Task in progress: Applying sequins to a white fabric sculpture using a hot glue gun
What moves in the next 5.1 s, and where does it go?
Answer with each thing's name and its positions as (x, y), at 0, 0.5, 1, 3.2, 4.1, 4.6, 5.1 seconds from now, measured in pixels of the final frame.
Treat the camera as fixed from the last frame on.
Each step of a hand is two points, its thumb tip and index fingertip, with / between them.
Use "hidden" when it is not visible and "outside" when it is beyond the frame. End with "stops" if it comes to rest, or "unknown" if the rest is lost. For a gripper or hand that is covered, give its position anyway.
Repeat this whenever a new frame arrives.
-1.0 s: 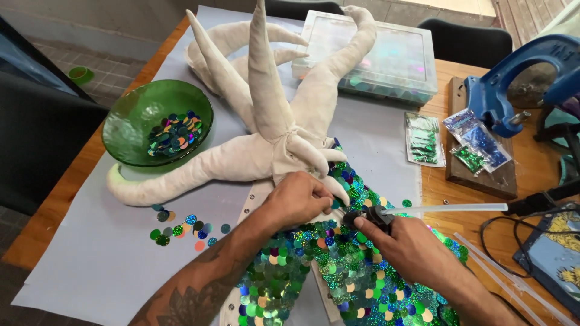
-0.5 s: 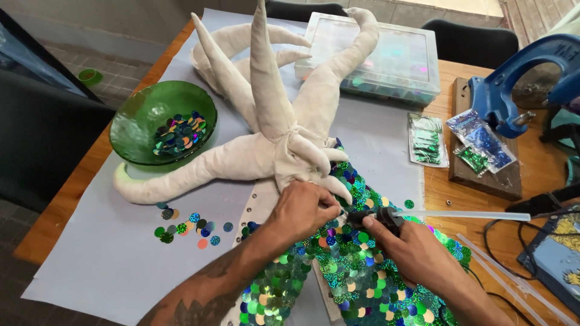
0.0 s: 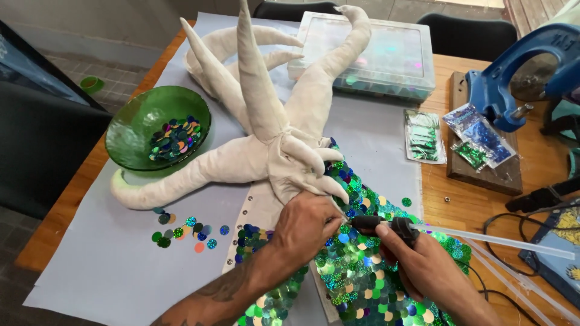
black hot glue gun: (390, 228) (427, 241) (435, 245) (513, 260) (510, 268) stops
left hand: (343, 222)/(342, 219) (313, 218)/(338, 208) (321, 230)/(339, 225) (243, 204)/(234, 196) (290, 276)/(282, 240) (289, 280)/(281, 239) (285, 246)/(286, 225)
right hand: (378, 224)/(387, 268) (415, 235)/(400, 270) (433, 250)/(413, 251) (497, 250)/(508, 289) (285, 220)/(292, 225) (399, 184)/(395, 189) (413, 221)/(414, 232)

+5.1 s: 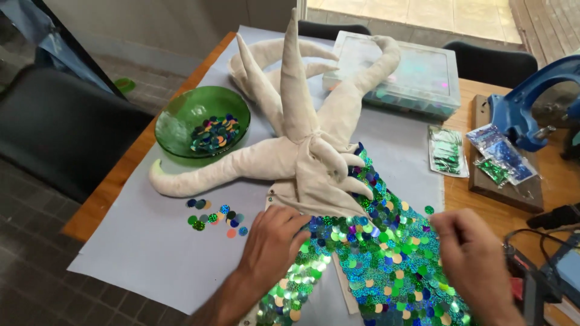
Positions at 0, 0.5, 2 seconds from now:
left hand: (309, 238)/(312, 217) (307, 214)/(311, 219) (134, 220)/(145, 228)
right hand: (434, 221)/(434, 232) (397, 248)/(395, 255) (421, 232)/(426, 247)

